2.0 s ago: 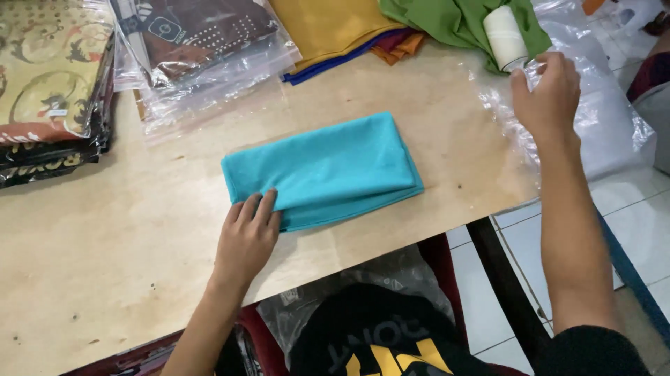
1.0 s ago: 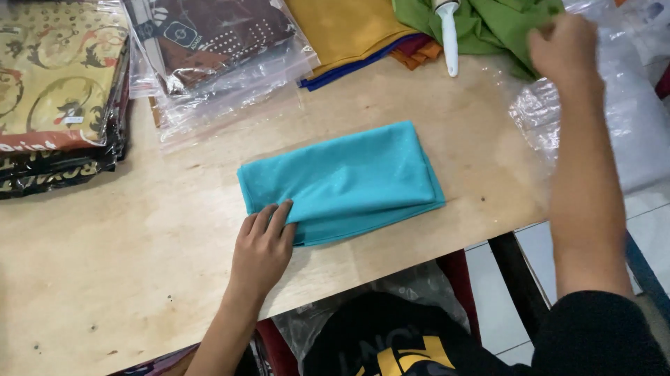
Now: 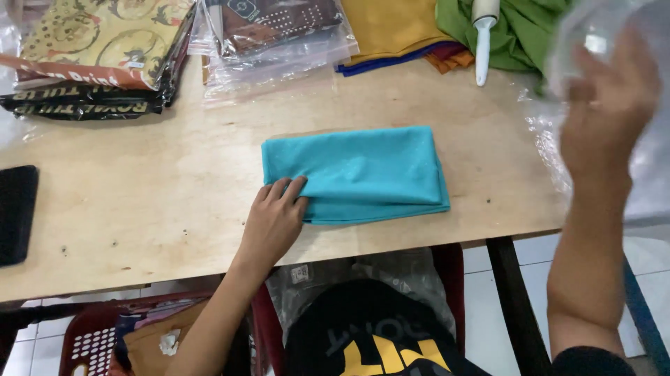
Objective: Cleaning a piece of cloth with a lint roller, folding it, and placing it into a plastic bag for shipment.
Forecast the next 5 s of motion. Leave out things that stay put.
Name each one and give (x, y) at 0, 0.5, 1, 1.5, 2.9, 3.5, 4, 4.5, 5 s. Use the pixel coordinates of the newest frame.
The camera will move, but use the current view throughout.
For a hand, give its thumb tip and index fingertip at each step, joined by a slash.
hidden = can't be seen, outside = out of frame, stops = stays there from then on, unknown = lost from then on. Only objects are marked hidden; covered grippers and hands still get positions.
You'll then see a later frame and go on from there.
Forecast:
clear plastic zip bag: (602, 47) (303, 62) (362, 33) (367, 55) (349, 46) (410, 52) (329, 48) (337, 44) (361, 45)
left hand: (298, 204)/(299, 208) (279, 111)/(284, 103) (353, 79)/(329, 98) (317, 71)/(301, 88) (345, 95)/(357, 88) (354, 120)/(353, 74) (319, 88)/(310, 76) (291, 90)/(289, 81) (316, 75)/(349, 57)
right hand: (574, 84)/(573, 50) (347, 101)/(316, 119) (343, 118)/(359, 90) (431, 56)/(434, 70) (350, 117)/(346, 108) (359, 66)/(373, 53) (323, 83)/(335, 71) (340, 77)/(341, 77) (371, 61)/(365, 62)

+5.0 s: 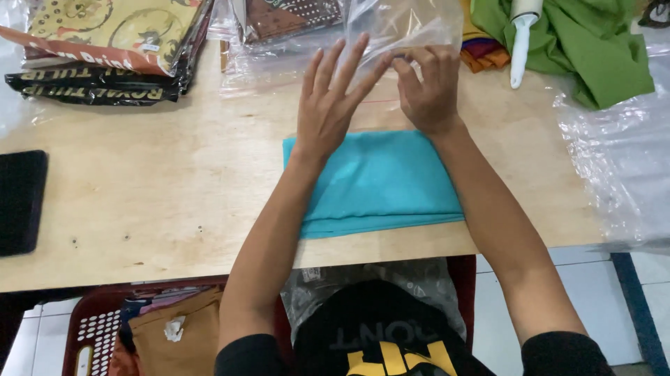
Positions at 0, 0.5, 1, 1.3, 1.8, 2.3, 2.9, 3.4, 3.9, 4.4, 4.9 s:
folded turquoise cloth: (375, 183) (375, 183) (375, 183) (375, 183) (375, 183) (380, 182) (405, 190) (407, 201) (416, 202) (427, 156) (408, 134)
clear plastic zip bag: (398, 42) (369, 42) (368, 49) (364, 43) (336, 47) (329, 44) (333, 45) (341, 48) (346, 52) (350, 39) (360, 40)
left hand: (347, 72)/(385, 54) (321, 66)/(313, 36) (343, 80)/(330, 65) (341, 67)/(348, 67) (285, 74)/(290, 57) (320, 73)/(284, 59) (334, 76)/(303, 71) (342, 79)/(312, 77) (343, 78)/(315, 80) (353, 83)/(337, 83) (382, 104)/(366, 104)
right hand: (405, 59)/(400, 60) (418, 67)/(424, 54) (434, 52)/(433, 57) (406, 60)/(432, 43) (354, 160)/(377, 124) (375, 167)/(382, 151) (380, 206)/(390, 150) (403, 191)/(373, 189) (400, 237)/(408, 205) (411, 179)/(421, 160) (389, 128)/(401, 113)

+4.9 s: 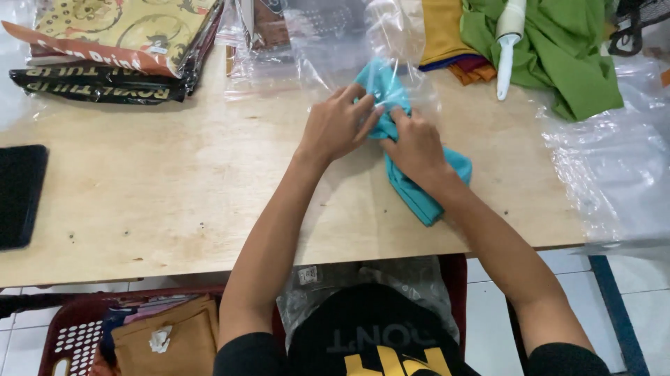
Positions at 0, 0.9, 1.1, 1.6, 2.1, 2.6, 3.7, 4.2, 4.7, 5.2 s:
folded turquoise cloth: (403, 141) (388, 81) (369, 84) (342, 106) (352, 152) (355, 156) (347, 147) (343, 147) (342, 146) (348, 144)
clear plastic zip bag: (361, 52) (383, 59) (372, 62) (341, 95) (345, 134) (353, 140) (348, 134) (348, 135) (348, 133) (353, 130)
left hand: (380, 112)/(365, 112) (416, 156)/(407, 154) (414, 151)/(410, 145) (452, 202)/(425, 186) (339, 142)/(321, 131) (299, 137)/(270, 120) (290, 144)/(276, 140) (286, 145)/(275, 135) (286, 143)/(275, 133) (290, 143)/(272, 124)
right hand: (385, 136)/(396, 122) (376, 79)/(387, 74) (364, 74)/(383, 64) (344, 104)/(350, 94) (350, 130)/(337, 112) (359, 133)/(369, 106) (328, 177)/(338, 152) (344, 125)/(351, 125) (354, 114)/(357, 113) (357, 130)/(358, 106)

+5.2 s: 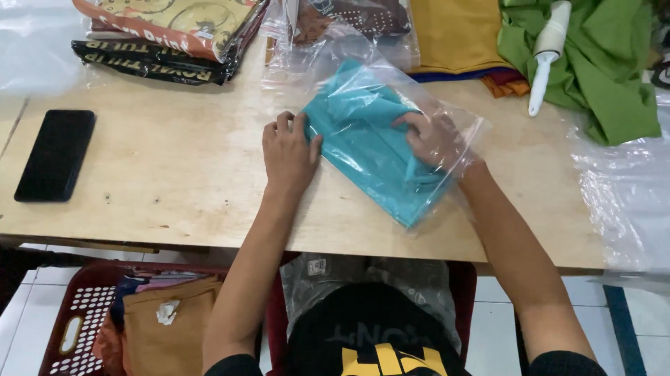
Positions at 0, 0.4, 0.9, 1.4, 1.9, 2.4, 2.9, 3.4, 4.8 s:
folded turquoise cloth: (375, 142) (366, 147) (362, 148) (360, 149) (374, 152) (368, 152) (367, 143) (349, 137) (332, 153)
clear plastic zip bag: (380, 131) (376, 131) (364, 136) (367, 139) (371, 136) (365, 137) (365, 135) (362, 136) (334, 147)
left hand: (318, 136)/(303, 116) (326, 126)/(298, 102) (329, 144)/(311, 116) (327, 135)/(308, 110) (330, 139)/(309, 109) (330, 137)/(310, 109) (331, 132)/(310, 108) (289, 105)/(260, 87) (282, 137)/(238, 103)
right hand: (384, 131)/(388, 108) (373, 145)/(373, 121) (385, 132)/(382, 110) (392, 139)/(388, 122) (413, 141)/(411, 122) (400, 177)/(397, 155) (337, 168)/(346, 133) (356, 137)/(345, 124) (326, 175)/(329, 131)

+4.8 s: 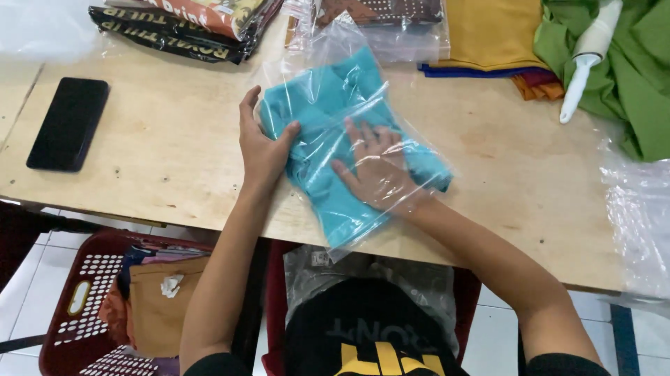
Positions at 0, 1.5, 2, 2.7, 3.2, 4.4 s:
folded turquoise cloth: (349, 144) (336, 119) (337, 119) (331, 116) (335, 113) (337, 125)
clear plastic zip bag: (351, 138) (345, 122) (347, 123) (342, 121) (345, 119) (343, 131)
left hand: (299, 124)/(256, 84) (390, 214)/(406, 186) (355, 230)/(374, 199) (345, 198)/(371, 168) (351, 193)/(373, 170) (357, 210)/(359, 187)
right hand: (339, 167)/(347, 121) (300, 156)/(312, 109) (348, 142)/(367, 100) (389, 195)/(375, 171) (397, 171)/(395, 163) (402, 174)/(393, 169)

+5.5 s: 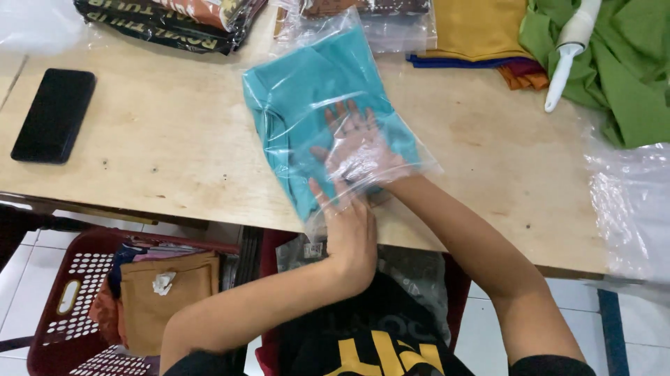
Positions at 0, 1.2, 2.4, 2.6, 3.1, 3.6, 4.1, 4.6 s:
folded turquoise cloth: (325, 120) (337, 112) (386, 115) (391, 115) (396, 115) (394, 131) (395, 160) (389, 150)
clear plastic zip bag: (333, 123) (344, 120) (393, 122) (398, 123) (403, 125) (402, 139) (399, 167) (394, 157)
left hand: (360, 213)/(352, 189) (358, 194)/(381, 172) (453, 205)/(466, 187) (435, 211)/(455, 186) (434, 221)/(451, 196) (430, 243)/(441, 211) (375, 193)/(373, 147) (369, 174)/(370, 129)
right hand: (312, 155)/(321, 108) (317, 128)/(347, 88) (435, 115)/(430, 117) (436, 139)/(447, 136) (424, 154)/(406, 127) (387, 198)/(375, 182) (398, 262)/(398, 224) (421, 296)/(411, 254)

